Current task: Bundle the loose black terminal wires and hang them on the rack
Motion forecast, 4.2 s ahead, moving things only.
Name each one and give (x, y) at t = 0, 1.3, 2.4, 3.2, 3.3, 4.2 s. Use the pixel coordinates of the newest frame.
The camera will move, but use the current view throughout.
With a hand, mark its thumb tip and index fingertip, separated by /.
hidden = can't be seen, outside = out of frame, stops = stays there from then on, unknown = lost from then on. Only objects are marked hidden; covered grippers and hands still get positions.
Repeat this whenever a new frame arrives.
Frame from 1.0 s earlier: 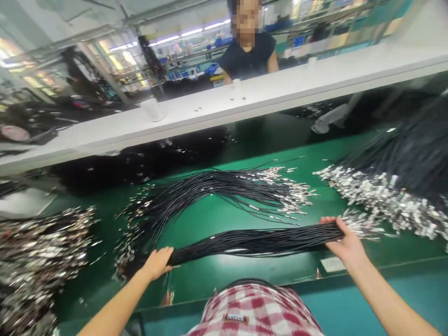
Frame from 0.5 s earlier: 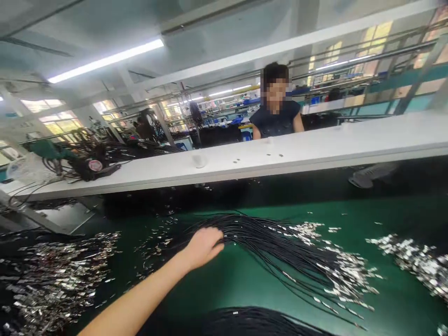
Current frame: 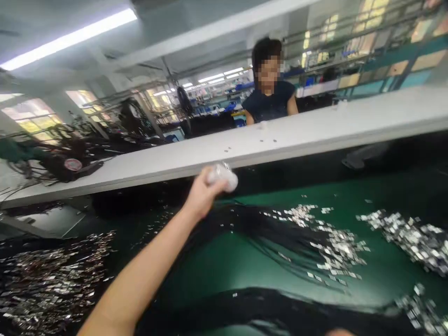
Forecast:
bundle of black terminal wires: (262, 307) (262, 307) (311, 322) (298, 315) (303, 317) outside
roll of clear plastic film: (223, 177) (266, 317) hidden outside outside hidden
left hand: (229, 180)/(222, 172) (265, 282)/(266, 291) (280, 317)/(268, 315) (274, 303)/(270, 302) (274, 304)/(270, 302) (283, 326)/(268, 312)

